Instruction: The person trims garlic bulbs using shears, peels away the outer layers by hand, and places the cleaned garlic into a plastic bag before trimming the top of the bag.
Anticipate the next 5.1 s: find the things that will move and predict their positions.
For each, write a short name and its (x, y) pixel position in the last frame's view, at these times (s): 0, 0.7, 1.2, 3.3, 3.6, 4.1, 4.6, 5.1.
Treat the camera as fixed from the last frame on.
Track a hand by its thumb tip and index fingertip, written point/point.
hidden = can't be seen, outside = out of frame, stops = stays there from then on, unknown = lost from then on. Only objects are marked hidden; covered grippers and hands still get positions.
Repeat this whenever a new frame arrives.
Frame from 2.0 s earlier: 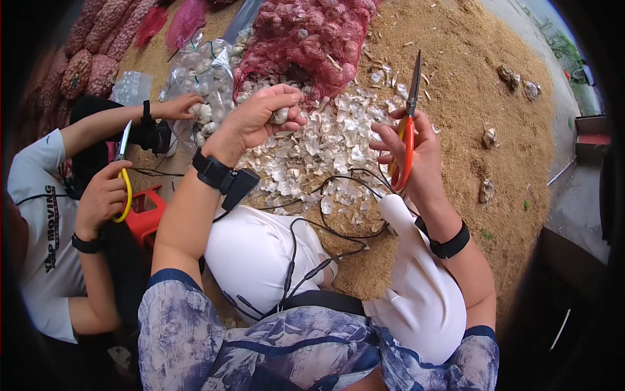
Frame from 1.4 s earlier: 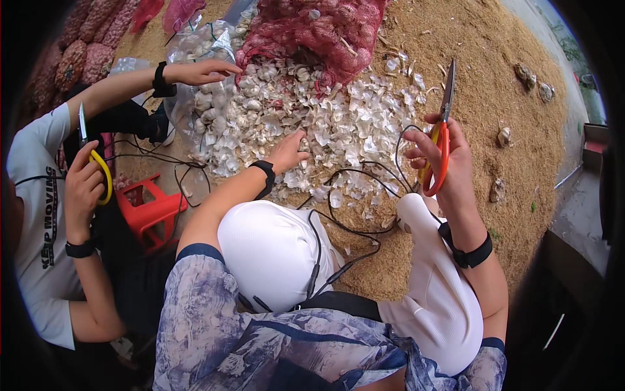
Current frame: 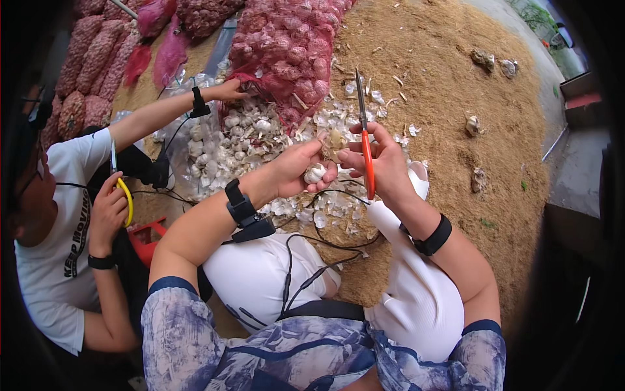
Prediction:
orange and yellow handled shears: (365, 139) (473, 179) (480, 169) (465, 155) (455, 160) (467, 160) (467, 159) (543, 130)
small white garlic bulb: (313, 174) (287, 170) hidden (264, 188) (267, 187) (272, 186) (266, 187) (271, 179)
small white garlic bulb: hidden hidden hidden (271, 169) (274, 168) (280, 169) (283, 162) (286, 156)
left hand: (323, 133)/(338, 160) (304, 149)/(310, 153) (249, 174)/(252, 168) (277, 151)/(277, 163) (280, 150)/(279, 161) (286, 152)/(285, 160) (282, 152)/(281, 162) (283, 154)/(292, 144)
right hand: (340, 156)/(353, 132) (464, 176)/(476, 173) (471, 155)/(481, 158) (461, 162)/(469, 157) (450, 166)/(458, 162) (461, 166)/(469, 164) (465, 163)/(473, 161) (535, 120)/(541, 122)

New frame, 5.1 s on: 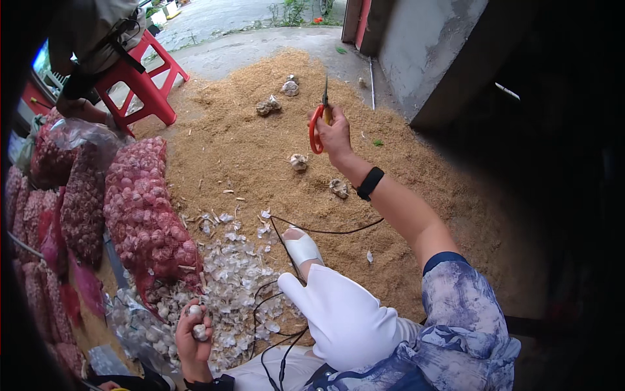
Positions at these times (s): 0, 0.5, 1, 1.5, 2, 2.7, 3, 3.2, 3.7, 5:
orange and yellow handled shears: (322, 110) (156, 295) (198, 289) (198, 290) (198, 282) (206, 289) (204, 292) (205, 294) (205, 296) (204, 290)
small white garlic bulb: (200, 332) (176, 338) (177, 336) (198, 327) (194, 328) (189, 328) (191, 328) (195, 328) (195, 327) hidden
small white garlic bulb: (195, 313) (166, 320) (169, 320) (196, 315) (192, 309) (174, 317) (175, 316) (179, 316) (179, 315) (204, 304)
left hand: (191, 314)/(193, 303) (154, 319)/(163, 312) (163, 321)/(164, 308) (201, 318)/(195, 307) (200, 312)/(195, 299) (156, 315)/(182, 314) (157, 314)/(183, 315) (160, 311)/(188, 315) (161, 311)/(189, 316) (212, 309)/(207, 301)
right hand: (309, 115)/(317, 107) (163, 312)/(152, 284) (198, 307)/(191, 281) (199, 307)/(190, 291) (196, 301)/(191, 287) (211, 299)/(197, 284) (213, 300)/(197, 288) (212, 303)/(197, 291) (212, 305)/(197, 293) (202, 307)/(199, 292)

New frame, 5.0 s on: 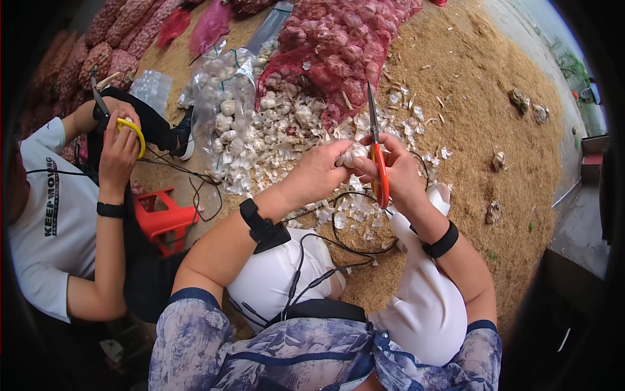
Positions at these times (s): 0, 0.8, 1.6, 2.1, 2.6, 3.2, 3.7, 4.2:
orange and yellow handled shears: (376, 149) (400, 147) (410, 152) (401, 158) (390, 161) (415, 150) (428, 147) (427, 146)
small white garlic bulb: (353, 155) (276, 121) hidden hidden hidden hidden hidden hidden
small garlic bulb with stem: hidden hidden hidden (279, 157) (310, 125) (377, 158) (388, 160) (380, 147)
left hand: (353, 167)/(355, 155) (272, 112)/(285, 122) (275, 167)/(278, 159) (278, 150)/(284, 154) (308, 125)/(318, 118) (381, 169)/(377, 147) (387, 169)/(385, 148) (377, 155)/(373, 135)
right hand: (357, 159)/(363, 142) (381, 147)/(384, 145) (399, 150)/(402, 149) (386, 162)/(391, 154) (372, 172)/(382, 155) (390, 159)/(402, 138) (404, 154)/(416, 137) (400, 154)/(413, 134)

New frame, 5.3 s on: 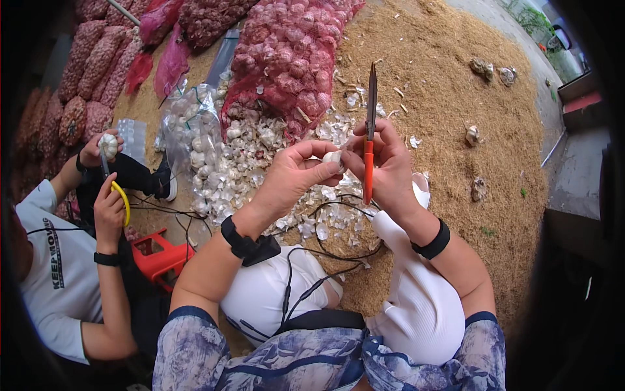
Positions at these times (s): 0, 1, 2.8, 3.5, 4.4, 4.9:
orange and yellow handled shears: (369, 143) (376, 138) (357, 160) (348, 161) (375, 157) (372, 159)
small garlic bulb with stem: (334, 160) (325, 152) (300, 140) (302, 143) hidden hidden
left hand: (333, 163)/(336, 149) (322, 155)/(323, 137) (289, 132)/(303, 128) (289, 135)/(300, 134) (266, 221)/(259, 214) (232, 214)/(229, 207)
right hand: (345, 155)/(356, 133) (352, 150)/(363, 126) (337, 177)/(353, 141) (334, 176)/(347, 149) (365, 154)/(364, 156) (363, 157)/(363, 157)

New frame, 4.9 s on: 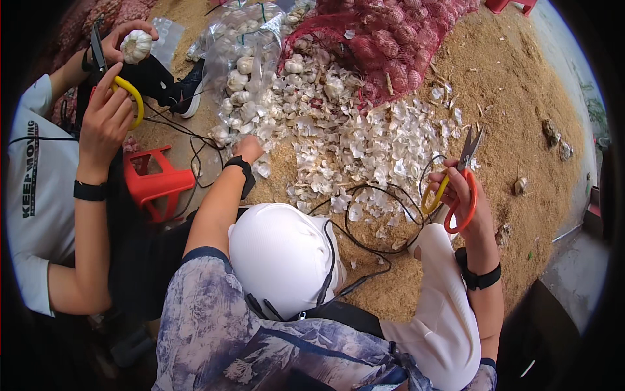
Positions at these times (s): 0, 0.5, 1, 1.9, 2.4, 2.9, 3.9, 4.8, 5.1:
orange and yellow handled shears: (459, 174) (464, 174) (465, 175) (460, 180) (464, 182) (458, 176) (482, 187) (458, 178) (460, 176)
left hand: (255, 152)/(255, 143) (255, 166)/(249, 163) (262, 171)/(258, 164) (286, 146)/(291, 139) (306, 140)/(303, 143) (274, 148)/(272, 151) (300, 146)/(299, 150) (271, 136)/(250, 127) (282, 134)/(265, 128)
right hand: (455, 168)/(448, 165) (459, 167)/(451, 163) (459, 169)/(452, 164) (454, 172)/(448, 168) (455, 173)/(450, 168) (449, 171)/(444, 167) (477, 176)/(467, 171) (453, 173)/(447, 171) (445, 169)/(443, 163)

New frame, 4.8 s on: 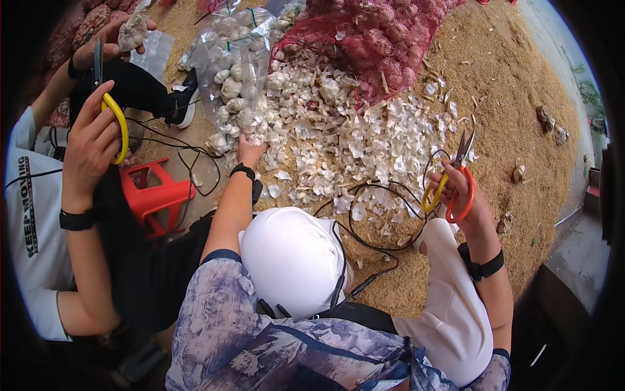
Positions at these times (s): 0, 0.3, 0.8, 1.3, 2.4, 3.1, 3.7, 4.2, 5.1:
orange and yellow handled shears: (456, 171) (457, 169) (449, 156) (461, 158) (465, 169) (471, 161) (500, 149) (478, 156) (481, 153)
small garlic piece: hidden hidden hidden hidden hidden (409, 186) (405, 178) (402, 169) (400, 147)
large white garlic bulb: (256, 136) (268, 134) (421, 162) (436, 167) (435, 183) (435, 177) (435, 160) (426, 150) (425, 125)
left hand: (265, 144)/(242, 137) (275, 142)/(258, 137) (414, 186)/(417, 155) (439, 169)/(436, 136) (442, 149)/(440, 158) (450, 158)/(441, 170) (436, 136)/(436, 158) (422, 124)/(427, 143) (408, 100)/(424, 119)
right hand: (451, 166)/(444, 165) (443, 163)/(440, 157) (437, 162)/(434, 141) (455, 155)/(444, 152) (441, 192)/(450, 148) (455, 161)/(464, 147) (471, 155)/(486, 136) (455, 164)/(471, 140) (461, 159)/(478, 137)

